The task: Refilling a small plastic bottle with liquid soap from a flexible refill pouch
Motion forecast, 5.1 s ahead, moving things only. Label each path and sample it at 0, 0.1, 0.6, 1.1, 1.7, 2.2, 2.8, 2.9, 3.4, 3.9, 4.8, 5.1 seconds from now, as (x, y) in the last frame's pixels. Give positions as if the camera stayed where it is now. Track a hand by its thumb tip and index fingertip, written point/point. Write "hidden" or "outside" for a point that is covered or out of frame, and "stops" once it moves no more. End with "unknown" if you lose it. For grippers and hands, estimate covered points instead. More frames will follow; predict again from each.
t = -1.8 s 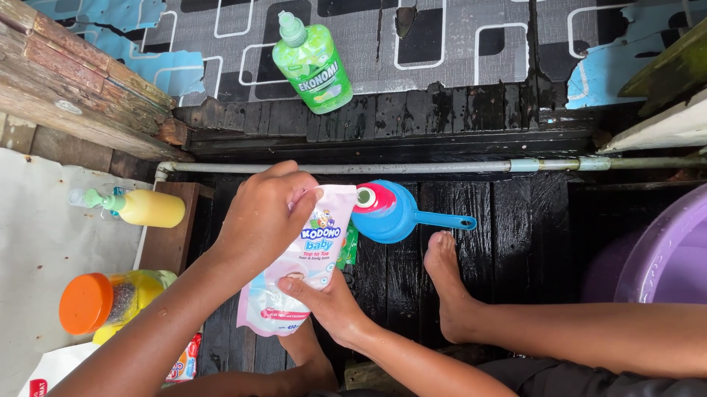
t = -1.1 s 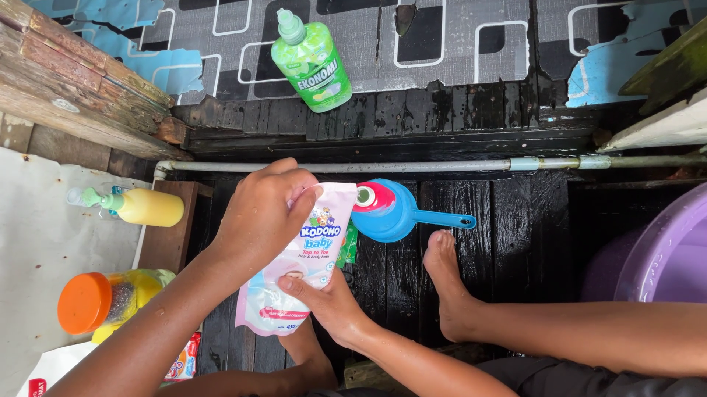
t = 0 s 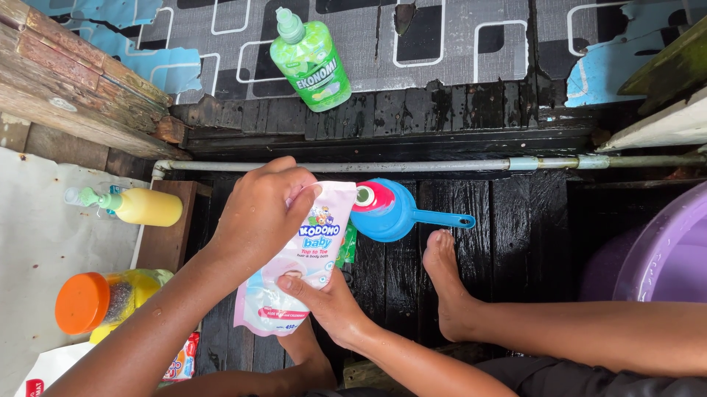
left hand: (310, 189)/(309, 202) (309, 189)/(308, 202) (308, 188)/(307, 201) (304, 185)/(305, 201) (300, 186)/(301, 201) (301, 186)/(300, 202) (298, 187)/(301, 202) (299, 188)/(301, 202) (301, 189)/(303, 204) (300, 191)/(301, 207) (294, 191)/(297, 208) (296, 188)/(300, 206)

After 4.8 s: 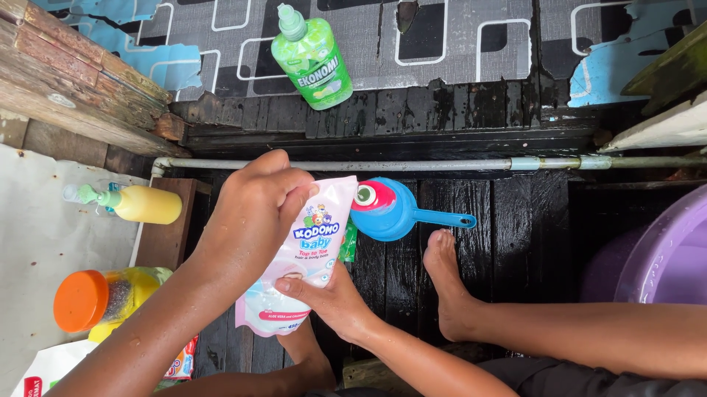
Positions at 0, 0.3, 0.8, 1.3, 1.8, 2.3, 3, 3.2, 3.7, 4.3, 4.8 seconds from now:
left hand: (295, 190)/(298, 208) (296, 187)/(301, 205) (296, 187)/(298, 207) (298, 188)/(301, 204) (305, 187)/(298, 206) (312, 182)/(294, 204) stops

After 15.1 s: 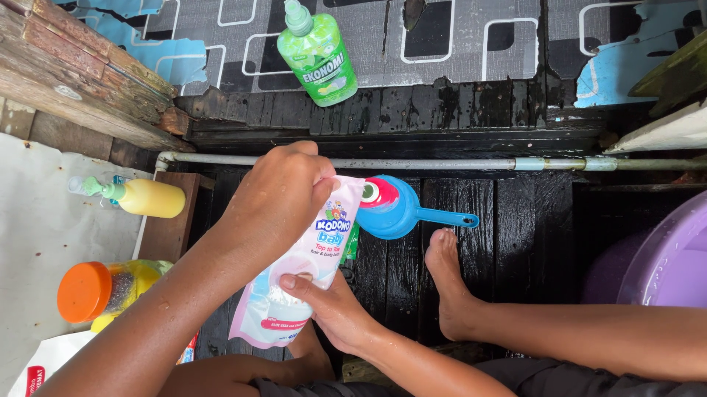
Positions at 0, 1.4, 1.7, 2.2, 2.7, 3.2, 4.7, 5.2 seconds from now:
left hand: (318, 178)/(302, 201) (321, 181)/(301, 202) (321, 180)/(302, 201) (317, 178)/(296, 199) (323, 176)/(322, 192) (323, 171)/(320, 189) (331, 174)/(327, 185) (332, 174)/(330, 182)

